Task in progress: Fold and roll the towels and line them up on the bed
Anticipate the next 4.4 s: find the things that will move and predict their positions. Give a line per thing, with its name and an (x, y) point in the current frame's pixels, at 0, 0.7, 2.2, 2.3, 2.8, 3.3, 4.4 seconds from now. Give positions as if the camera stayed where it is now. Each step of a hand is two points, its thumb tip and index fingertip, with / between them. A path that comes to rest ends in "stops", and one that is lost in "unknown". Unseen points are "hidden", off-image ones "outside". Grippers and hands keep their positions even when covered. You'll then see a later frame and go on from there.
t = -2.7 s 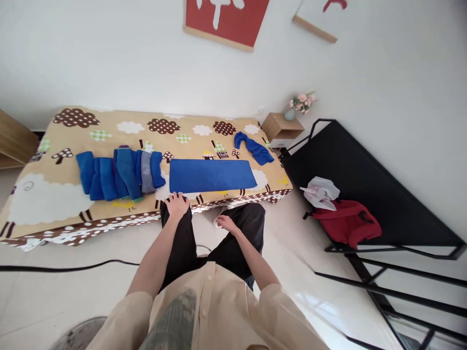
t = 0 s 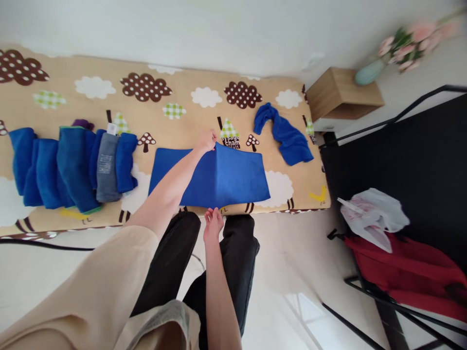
blue towel: (216, 177) (177, 162) (161, 214) (165, 201) (175, 152) (190, 174) (192, 176)
left hand: (222, 137)/(219, 137) (78, 73)/(74, 61) (96, 177)/(92, 171) (109, 159)/(103, 155) (125, 166)/(123, 160) (158, 201)/(157, 198) (170, 156)/(166, 155)
right hand: (216, 208)/(212, 208) (273, 175)/(281, 167) (228, 199)/(243, 195) (225, 178)/(241, 178) (226, 170)/(233, 173) (214, 203)/(217, 203) (215, 163)/(218, 163)

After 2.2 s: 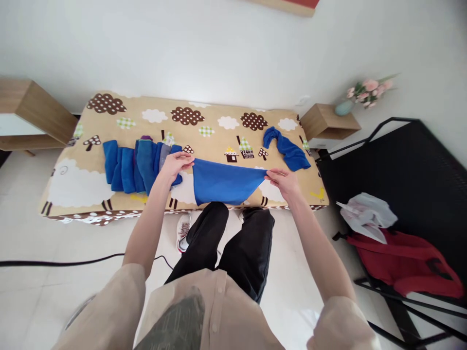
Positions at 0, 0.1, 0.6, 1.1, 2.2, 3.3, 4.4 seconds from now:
blue towel: (223, 183) (223, 177) (225, 151) (220, 173) (220, 176) (219, 175) (220, 172)
left hand: (197, 158)/(190, 156) (200, 150)/(193, 149) (196, 158)/(192, 156) (198, 192)/(196, 190) (205, 161)/(201, 160) (206, 152)/(203, 151) (205, 182)/(202, 174)
right hand: (264, 171)/(271, 171) (261, 161)/(268, 163) (257, 161)/(260, 164) (239, 195)/(241, 195) (236, 167)/(239, 167) (237, 153)/(239, 155) (235, 181)/(238, 175)

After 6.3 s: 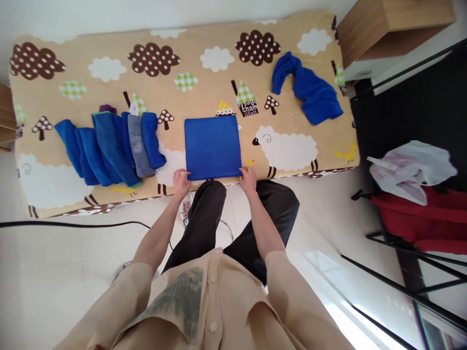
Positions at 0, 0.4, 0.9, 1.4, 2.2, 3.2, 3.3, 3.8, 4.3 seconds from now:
left hand: (188, 180)/(191, 173) (192, 177)/(198, 172) (190, 176)/(193, 172) (189, 171)/(189, 170) (188, 170)/(186, 171) (188, 180)/(184, 173) (194, 184)/(193, 174) (190, 177)/(196, 167) (188, 179)/(196, 172)
right hand: (242, 177)/(238, 169) (237, 173)/(230, 168) (240, 172)/(236, 167) (239, 166)/(239, 166) (239, 165)/(241, 167) (250, 167)/(248, 164) (240, 170)/(236, 166) (238, 173)/(232, 166) (240, 174)/(232, 170)

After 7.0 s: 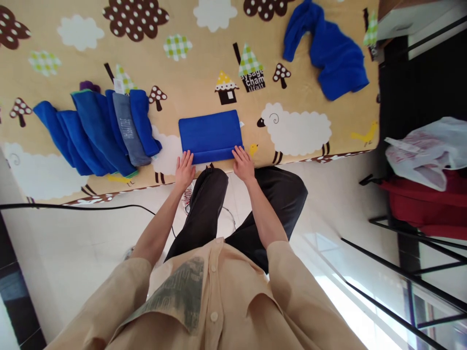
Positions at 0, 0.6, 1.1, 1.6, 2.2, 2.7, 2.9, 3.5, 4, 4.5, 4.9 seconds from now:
blue towel: (211, 137) (210, 138) (210, 146) (210, 145) (210, 146) stops
left hand: (194, 167)/(194, 153) (187, 163)/(195, 151) (183, 169)/(186, 159) (182, 158)/(182, 163) (183, 158)/(183, 163) (189, 169)/(189, 158) (191, 171)/(192, 155) (184, 165)/(191, 157) (185, 158)/(183, 156) (182, 152)/(181, 155) (180, 155)/(178, 149)
right hand: (236, 162)/(232, 150) (240, 157)/(232, 150) (242, 161)/(236, 153) (240, 149)/(240, 152) (241, 149)/(241, 153) (242, 159)/(236, 152) (234, 163)/(228, 150) (241, 156)/(233, 154) (238, 151)/(238, 151) (238, 143)/(240, 143) (238, 140)/(239, 136)

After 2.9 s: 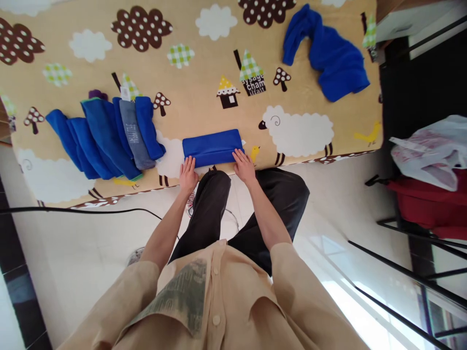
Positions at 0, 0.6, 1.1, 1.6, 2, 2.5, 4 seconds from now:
blue towel: (213, 149) (213, 151) (212, 152) (212, 151) (212, 152) (215, 153) (165, 148)
left hand: (194, 173)/(195, 157) (187, 167)/(193, 159) (188, 160)/(186, 159) (185, 155)/(184, 157) (183, 157)/(181, 152) (196, 161)/(197, 152) (137, 157)/(144, 148)
right hand: (236, 164)/(231, 152) (243, 158)/(235, 156) (240, 153)/(240, 153) (240, 145)/(242, 145) (240, 142)/(241, 138) (231, 149)/(231, 142) (169, 167)/(172, 163)

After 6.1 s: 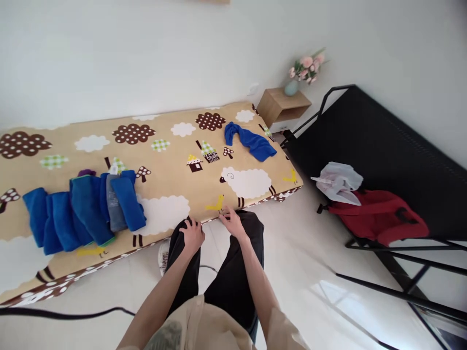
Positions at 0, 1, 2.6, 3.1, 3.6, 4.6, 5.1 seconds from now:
blue towel: (251, 141) (251, 141) (218, 205) (218, 222) (230, 231) (197, 196) (208, 196)
right hand: (221, 215)/(222, 204) (260, 159)/(263, 157) (206, 268)/(213, 261) (216, 234)/(210, 240) (238, 201)/(238, 205) (299, 198)/(303, 200) (307, 198)/(311, 199)

